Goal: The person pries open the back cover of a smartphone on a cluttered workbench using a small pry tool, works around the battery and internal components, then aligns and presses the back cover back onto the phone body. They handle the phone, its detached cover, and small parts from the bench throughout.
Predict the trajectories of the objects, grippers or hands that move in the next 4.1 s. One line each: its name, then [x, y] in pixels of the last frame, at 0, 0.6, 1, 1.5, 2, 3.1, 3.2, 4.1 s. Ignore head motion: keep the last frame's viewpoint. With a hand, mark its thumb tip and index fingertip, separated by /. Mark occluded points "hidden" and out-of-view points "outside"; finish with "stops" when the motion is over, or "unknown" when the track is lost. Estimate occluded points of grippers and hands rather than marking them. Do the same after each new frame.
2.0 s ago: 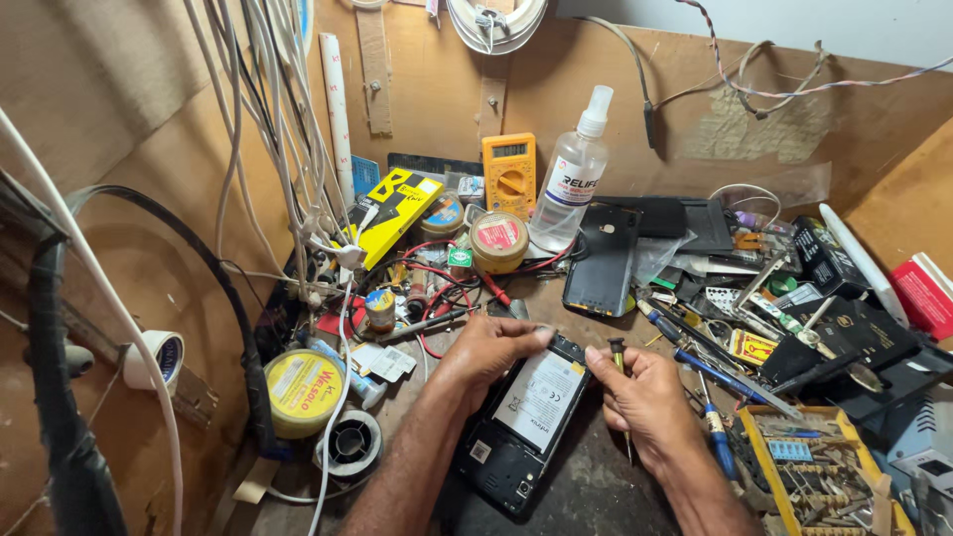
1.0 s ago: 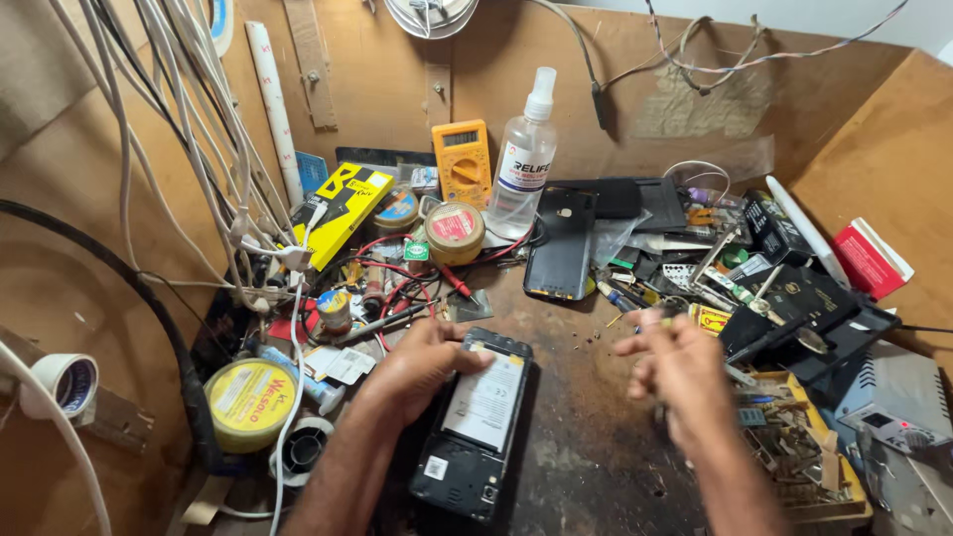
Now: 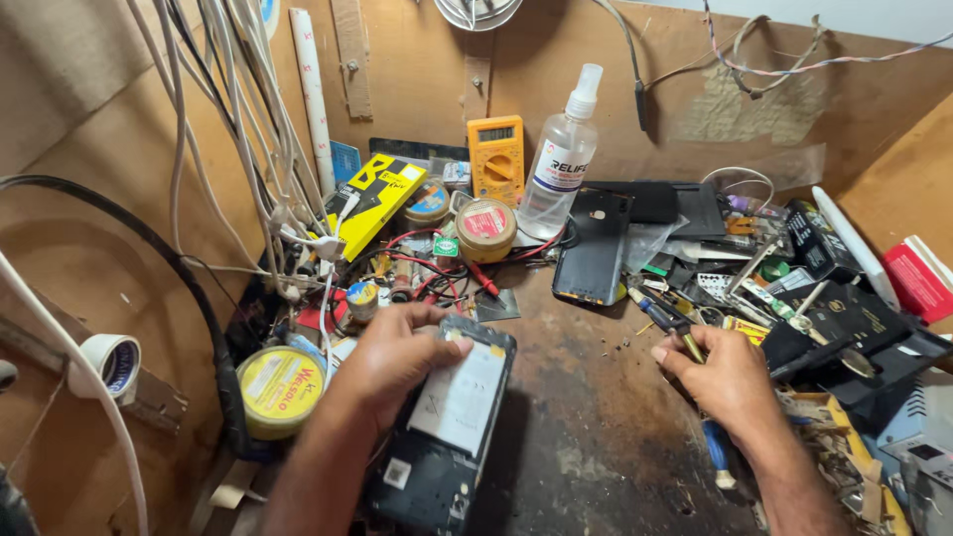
opened smartphone with white battery: [444, 424] [433, 455] [420, 439] [432, 438] [459, 444] [508, 426] stops
slim gold screwdriver: [697, 357] [574, 344] [545, 318] [529, 302] [575, 255] [687, 333] [687, 340] [650, 344]
small dark square sheet: [496, 304] [496, 304] [496, 304] [492, 293] [522, 266] [466, 291] stops
left hand: [464, 348]/[467, 331] [447, 391]/[431, 355] [431, 374]/[422, 340] [442, 380]/[427, 345] [475, 392]/[459, 358] [523, 366]/[521, 344] [522, 366]/[524, 342] [519, 353]/[525, 345]
right hand: [661, 353]/[672, 352] [545, 340]/[550, 339] [528, 316]/[530, 309] [497, 312]/[509, 272] [532, 271]/[554, 280] [657, 319]/[645, 325] [656, 330]/[649, 337] [637, 342]/[626, 338]

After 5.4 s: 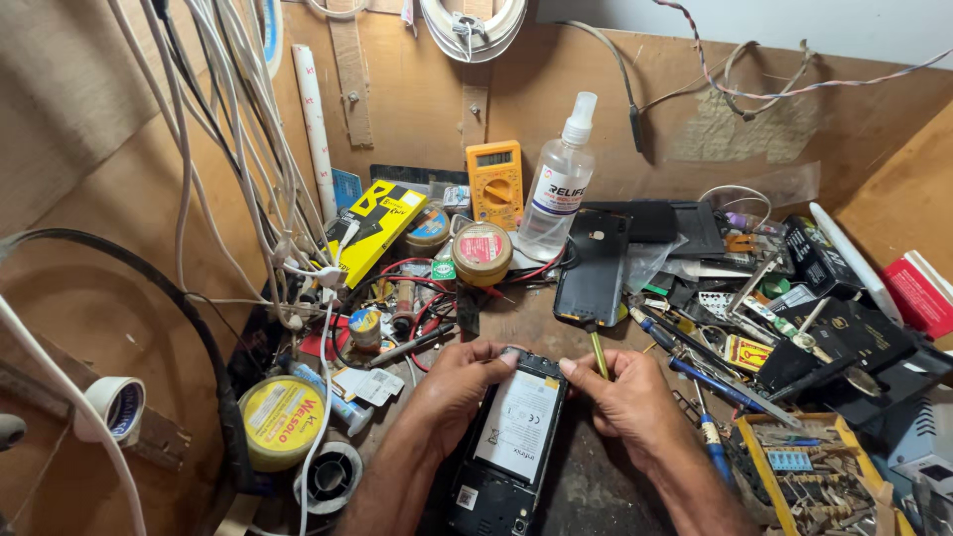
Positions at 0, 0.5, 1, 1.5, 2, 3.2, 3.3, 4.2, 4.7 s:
slim gold screwdriver: [605, 372] [598, 372] [600, 370] [599, 370] [598, 368] [599, 342] [594, 341] [569, 334] [571, 334]
right hand: [567, 363]/[570, 377] [564, 367]/[565, 381] [570, 365]/[567, 380] [567, 367]/[560, 374] [568, 367]/[561, 373] [581, 351]/[623, 297] [577, 353]/[614, 301] [558, 351]/[568, 322] [555, 335]/[570, 308]

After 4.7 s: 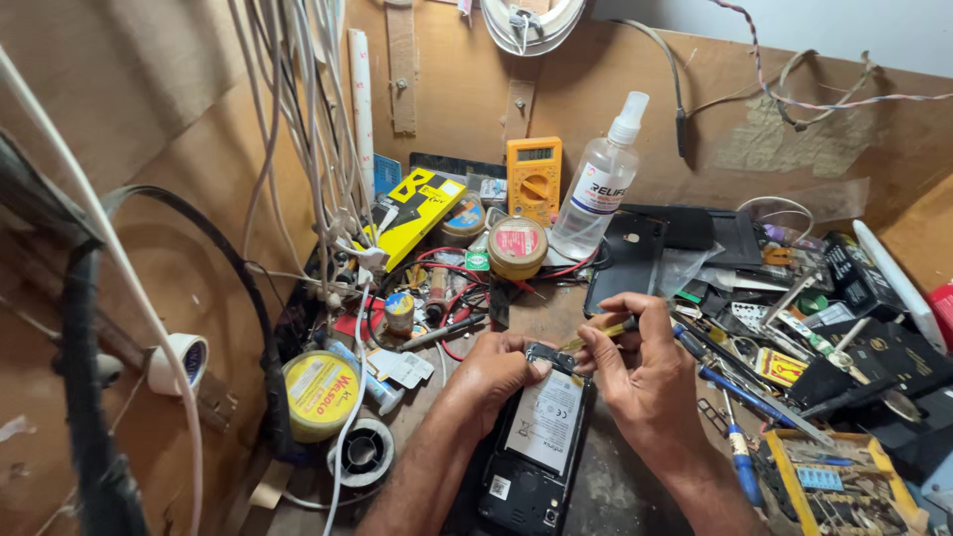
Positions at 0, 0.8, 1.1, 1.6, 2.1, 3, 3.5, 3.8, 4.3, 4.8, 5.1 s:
slim gold screwdriver: [603, 333] [583, 328] [599, 323] [729, 365] [741, 378] [748, 366] [782, 359] [739, 375] [736, 363] [685, 341] [664, 328]
right hand: [586, 333]/[604, 308] [568, 331]/[586, 291] [591, 319]/[612, 281] [704, 358]/[705, 360] [712, 375]/[725, 379] [716, 379]/[731, 377] [747, 359]/[768, 357] [712, 371]/[713, 360] [724, 363]/[709, 340] [655, 340]/[661, 341] [632, 324]/[651, 343]

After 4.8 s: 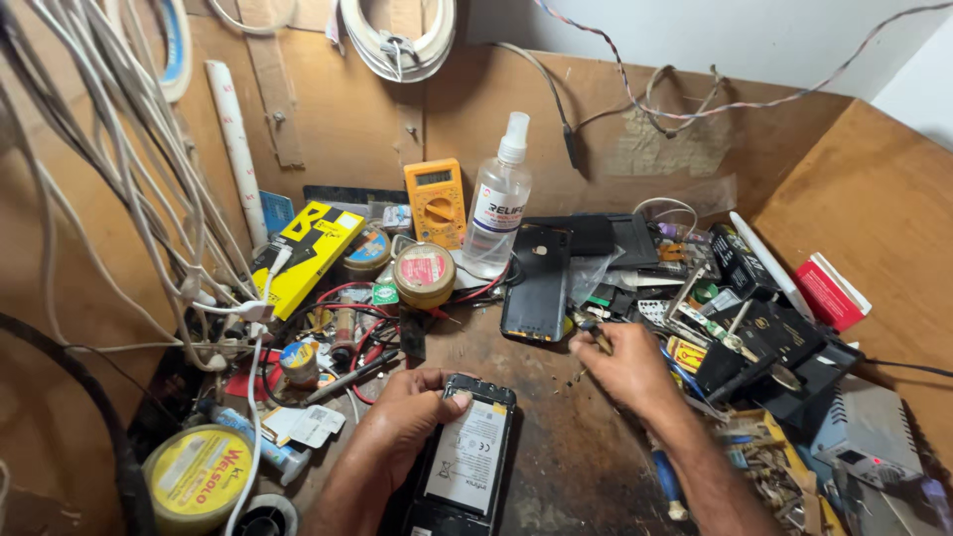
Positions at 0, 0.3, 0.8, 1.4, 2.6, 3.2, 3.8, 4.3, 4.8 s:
slim gold screwdriver: [603, 342] [584, 331] [609, 340] [630, 385] [712, 369] [708, 367] [713, 366] [704, 368] [712, 374]
black phone back cover: [536, 284] [534, 286] [547, 297] [558, 335] [638, 313] stops
right hand: [576, 345]/[583, 344] [555, 332]/[575, 348] [579, 342]/[593, 355] [597, 385]/[611, 396] [674, 364]/[692, 383] [673, 368]/[691, 381] [672, 365]/[690, 373] [668, 369]/[688, 378] [669, 368]/[690, 387]

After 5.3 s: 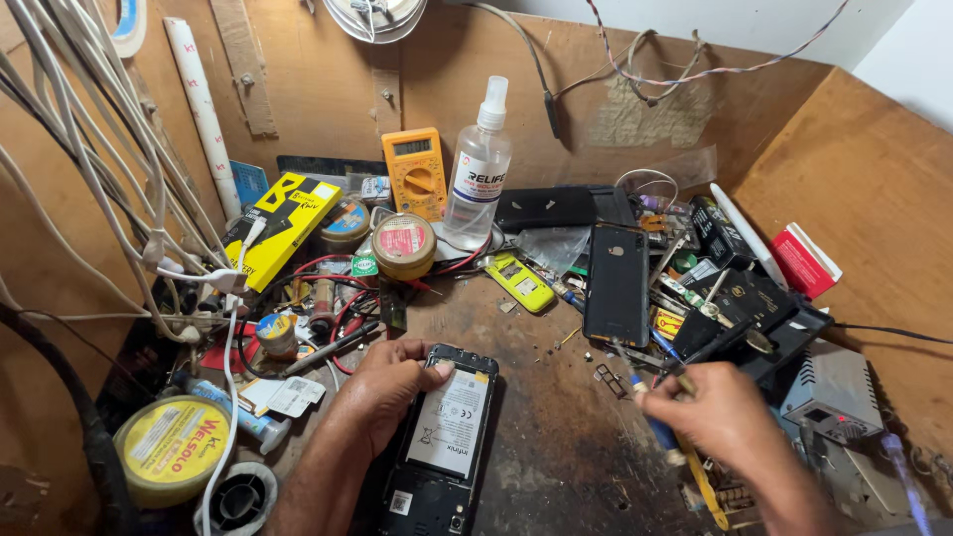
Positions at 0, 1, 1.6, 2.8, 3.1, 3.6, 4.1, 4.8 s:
opened smartphone with white battery: [444, 439] [447, 435] [455, 430] [452, 429] [453, 428] [453, 413] [471, 398] [497, 421]
slim gold screwdriver: [685, 384] [532, 283] [516, 283] [522, 295] stops
blue-handled screwdriver: [649, 409] [511, 316] [481, 313] stops
left hand: [451, 370]/[458, 364] [451, 371]/[459, 363] [457, 368]/[464, 362] [456, 363]/[462, 358] [457, 361]/[464, 355] [441, 346]/[452, 334] [426, 334]/[431, 321] [472, 477]/[488, 375]
right hand: [638, 398]/[662, 404] [510, 305]/[530, 308] [498, 301]/[526, 304] [466, 339]/[479, 339] [475, 334]/[488, 334] [506, 390]/[501, 398] [512, 397]/[500, 401] [515, 374]/[503, 381]

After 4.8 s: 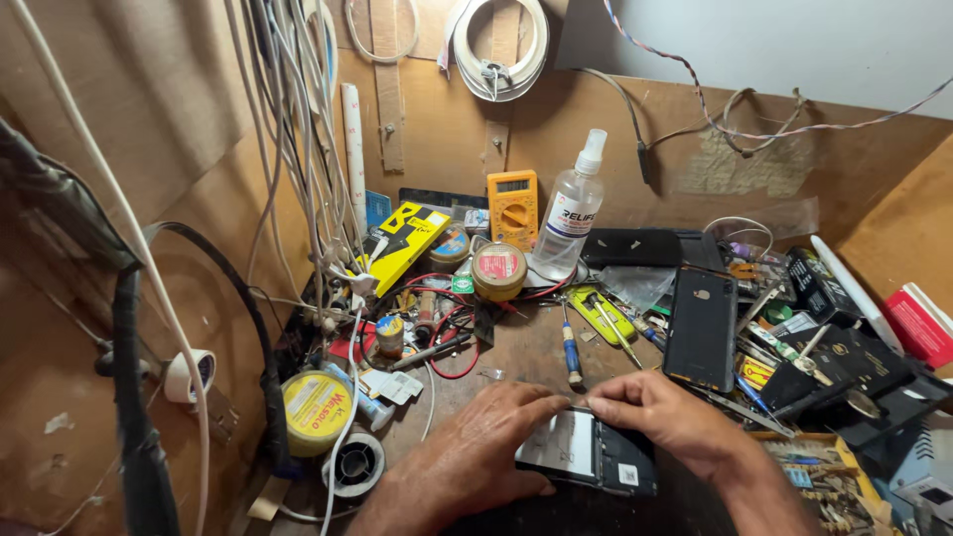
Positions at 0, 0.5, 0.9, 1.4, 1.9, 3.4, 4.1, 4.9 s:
opened smartphone with white battery: [573, 450] [541, 409] [517, 394] [517, 379] [518, 375] [511, 382] stops
black phone back cover: [701, 328] [701, 328] [701, 328] [701, 328] [701, 328] [638, 389] [626, 393] [623, 381]
left hand: [547, 498]/[570, 402] [531, 467]/[506, 388] [541, 427]/[497, 375] [543, 403]/[500, 359] [543, 404]/[494, 350] [604, 407]/[592, 389] [572, 395]/[581, 380] [578, 382]/[581, 375]
right hand: [594, 407]/[580, 413] [570, 341]/[598, 354] [582, 342]/[605, 349] [585, 344]/[606, 347] [700, 350]/[719, 358] [672, 406]/[674, 429] [695, 374]/[680, 400] [674, 396]/[661, 410]

